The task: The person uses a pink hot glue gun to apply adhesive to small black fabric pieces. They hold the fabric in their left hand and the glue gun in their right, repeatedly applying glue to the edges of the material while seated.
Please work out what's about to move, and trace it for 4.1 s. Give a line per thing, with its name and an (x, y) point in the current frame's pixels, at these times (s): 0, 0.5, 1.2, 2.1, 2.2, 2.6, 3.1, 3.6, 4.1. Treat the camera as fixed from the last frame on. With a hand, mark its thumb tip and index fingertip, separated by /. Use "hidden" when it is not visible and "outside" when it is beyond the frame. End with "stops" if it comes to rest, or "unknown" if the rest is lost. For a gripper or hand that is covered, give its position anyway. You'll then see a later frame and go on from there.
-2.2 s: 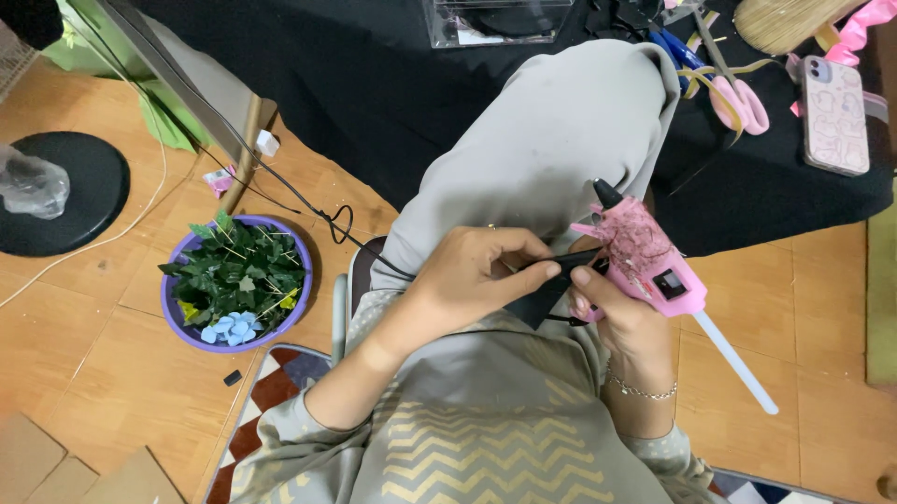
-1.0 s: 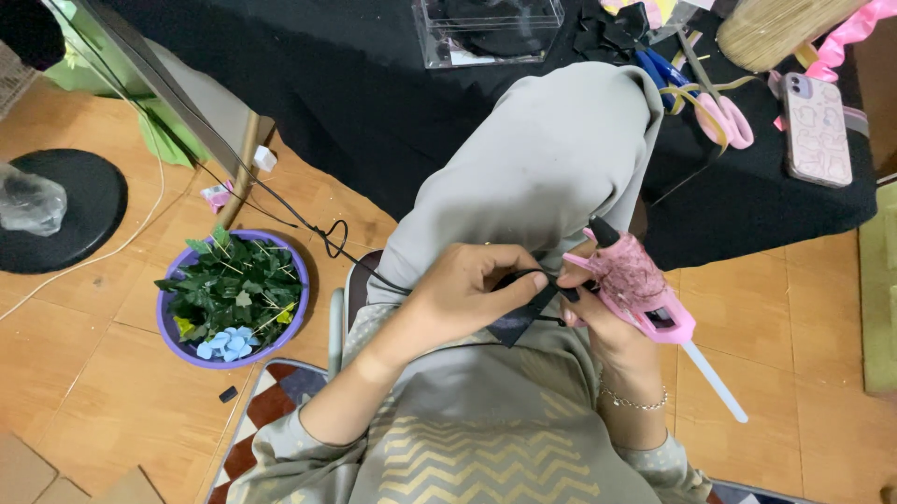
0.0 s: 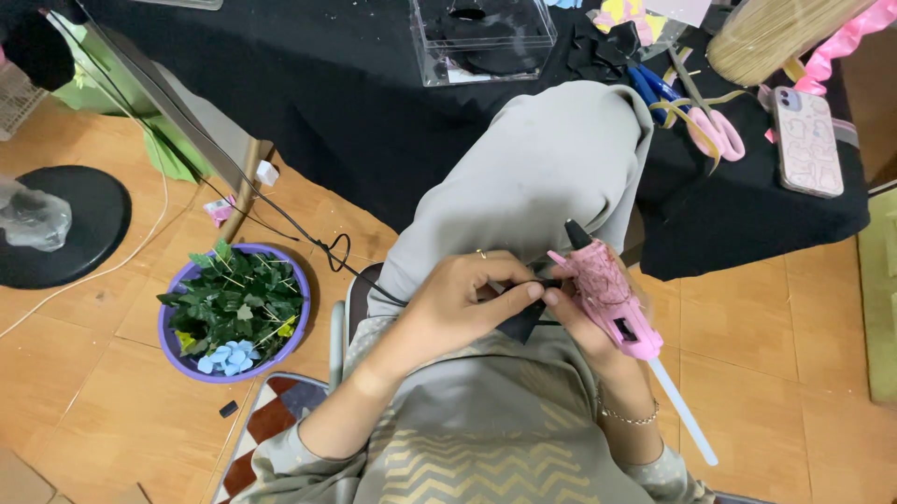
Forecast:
pink hot glue gun: (605, 294) (610, 296) (599, 295) (652, 290) (646, 291) (641, 288) (665, 290) (619, 309) (611, 315)
black fabric piece: (524, 311) (522, 310) (512, 295) (549, 284) (556, 285) (557, 281) (576, 272) (555, 262) (552, 272)
left hand: (535, 287)/(543, 299) (539, 300)/(539, 303) (533, 299)/(534, 295) (525, 277)/(515, 274) (532, 280)/(525, 274) (540, 282)/(536, 271) (553, 290)/(540, 286) (545, 288)/(549, 267) (550, 296)/(549, 270)
right hand: (550, 286)/(545, 270) (561, 293)/(557, 273) (560, 291)/(555, 265) (582, 300)/(587, 275) (577, 315)/(578, 271) (568, 295)/(587, 297) (588, 274)/(602, 273) (574, 275)/(574, 273) (566, 275)/(578, 274)

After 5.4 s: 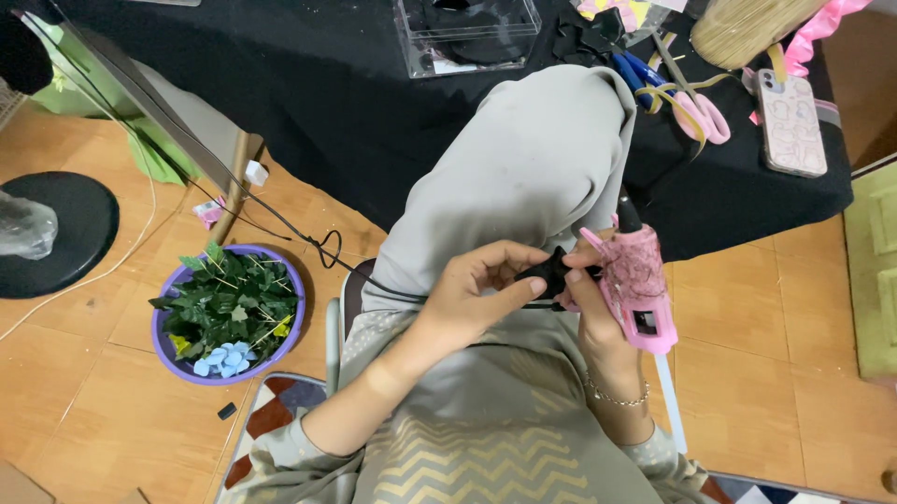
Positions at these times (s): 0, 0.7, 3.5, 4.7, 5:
pink hot glue gun: (638, 283) (633, 283) hidden (821, 211) (820, 205)
left hand: (542, 286)/(547, 261) (539, 281)/(537, 269) outside outside outside
right hand: (565, 267)/(569, 259) (569, 280)/(565, 268) (744, 236)/(721, 231) (799, 231)/(766, 207) (810, 236)/(761, 204)

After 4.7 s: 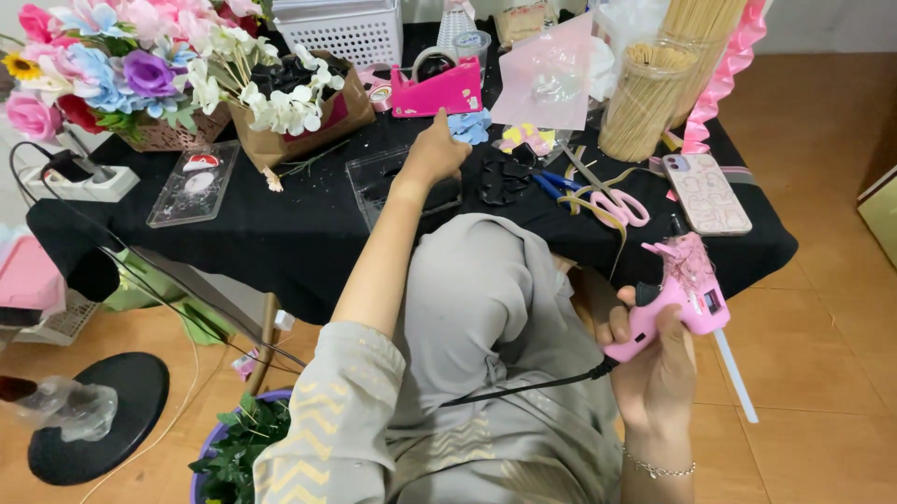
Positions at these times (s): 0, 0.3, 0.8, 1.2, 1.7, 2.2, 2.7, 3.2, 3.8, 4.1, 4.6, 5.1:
pink hot glue gun: (691, 284) (688, 279) (641, 285) (649, 279) (627, 286) (600, 295) (605, 307) (559, 351) (551, 347) (529, 350) (511, 368) (504, 370)
black fabric piece: hidden hidden hidden hidden (394, 146) (399, 178) (383, 283) (473, 370) (465, 366) (421, 356) stops
left hand: (461, 149)/(442, 110) (400, 164)/(409, 161) (408, 184)/(391, 178) (393, 180)/(395, 176) (372, 154)/(381, 136) (370, 167)/(379, 165) (363, 284)/(369, 274) (451, 377)/(453, 372) (449, 370)/(457, 363) (411, 355)/(419, 342) stops
right hand: (677, 305)/(653, 287) (688, 308)/(647, 286) (652, 317)/(608, 299) (661, 311)/(614, 295) (628, 319)/(592, 302) (597, 326)/(569, 308) (570, 340)/(561, 311) (506, 385)/(500, 347) (504, 374)/(503, 350) (496, 380)/(492, 364) (481, 396)/(489, 414) (503, 400)/(493, 387)

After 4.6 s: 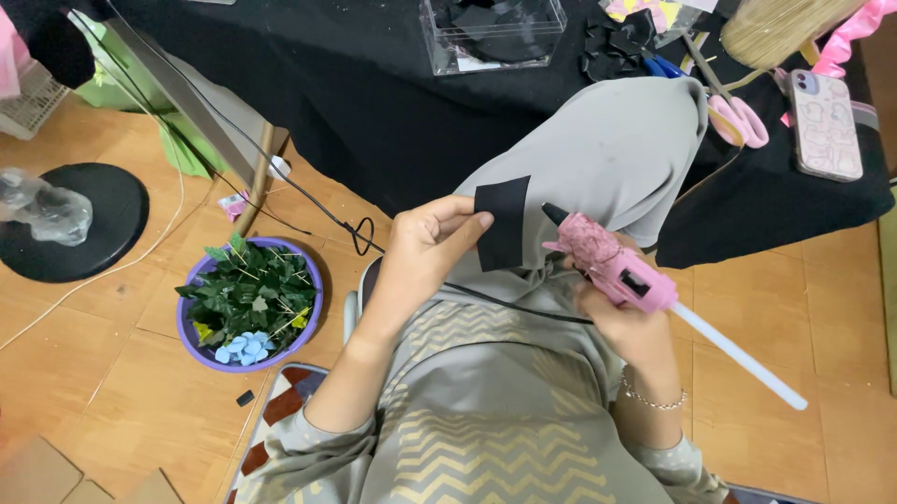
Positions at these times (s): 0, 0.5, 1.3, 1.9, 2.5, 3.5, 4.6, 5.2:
pink hot glue gun: (608, 262) (582, 263) (591, 259) (580, 264) (581, 262) (621, 249) (649, 249) (637, 248)
black fabric piece: (502, 224) (507, 230) (505, 228) (496, 222) (499, 224) (506, 225) (555, 284) (550, 281)
left hand: (492, 219)/(501, 206) (496, 223)/(505, 213) (487, 221)/(500, 214) (479, 212)/(493, 206) (481, 214)/(496, 206) (491, 228)/(496, 209) (543, 269)/(555, 271) (541, 266)/(551, 262)
right hand: (563, 285)/(567, 304) (571, 293)/(565, 278) (573, 280)/(563, 270) (572, 292)/(567, 280) (564, 286)/(562, 278) (586, 278)/(588, 267) (590, 262)/(590, 258) (572, 264)/(582, 279)

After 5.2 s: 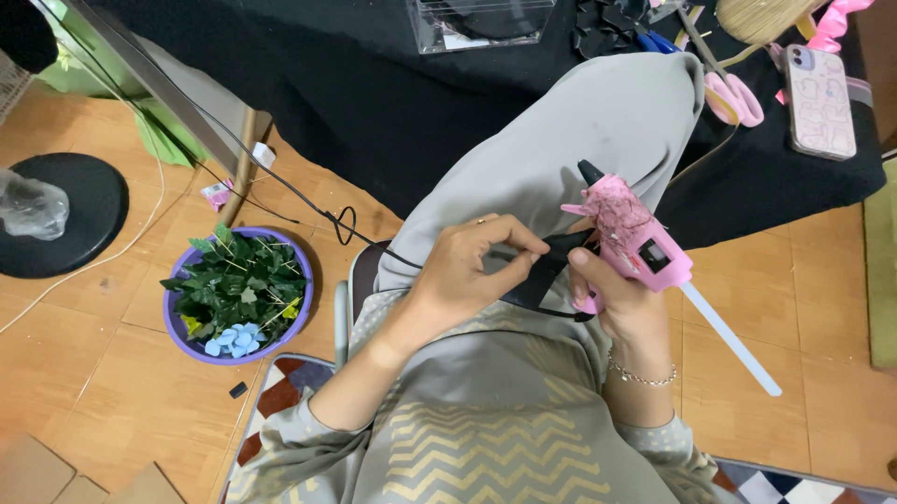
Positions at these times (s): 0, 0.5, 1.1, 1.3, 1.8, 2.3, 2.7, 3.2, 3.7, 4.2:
pink hot glue gun: (631, 232) (628, 233) (625, 235) (628, 242) (615, 264) (612, 251) (613, 247) (602, 247) (614, 241) (642, 227)
black fabric piece: (542, 269) (541, 268) (531, 279) (529, 281) (520, 286) (521, 282) (520, 272) (518, 262) (529, 267) (560, 215)
left hand: (533, 253)/(543, 249) (541, 265)/(545, 236) (532, 251)/(540, 261) (531, 251)/(539, 262) (527, 244)/(533, 257) (534, 252)/(542, 262) (533, 249)/(538, 253) (538, 246)/(544, 250) (533, 248)/(534, 245) (531, 235)/(530, 227)
right hand: (564, 250)/(575, 266) (557, 250)/(562, 257) (547, 252)/(550, 234) (554, 253)/(558, 239) (551, 261)/(556, 245) (537, 265)/(549, 247) (545, 258)/(558, 240) (539, 257)/(545, 250) (561, 257)/(561, 226) (578, 253)/(581, 243)

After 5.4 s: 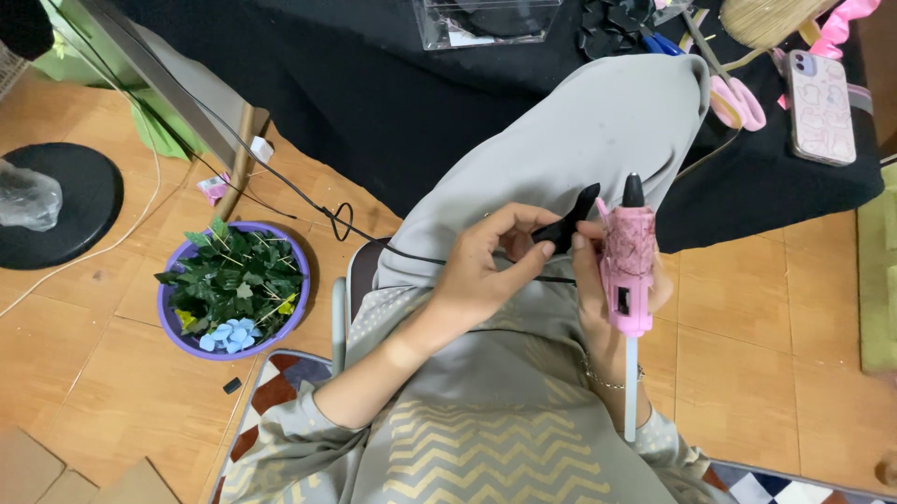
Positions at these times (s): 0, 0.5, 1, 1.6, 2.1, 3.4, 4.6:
pink hot glue gun: (629, 263) (621, 264) (671, 244) (660, 248) (628, 268) (635, 244) (633, 242)
black fabric piece: (566, 224) (565, 226) (572, 227) (568, 242) stops
left hand: (550, 249)/(554, 225) (550, 251)/(556, 227) (553, 252)/(559, 224) (554, 256)/(564, 230) (557, 256)/(556, 233) (546, 246)/(546, 241) (544, 245)/(542, 240)
right hand: (579, 235)/(590, 229) (578, 231)/(584, 226) (606, 231)/(605, 217) (589, 234)/(598, 229) (576, 242)/(578, 228) (572, 242)/(580, 233) (584, 243)/(575, 225)

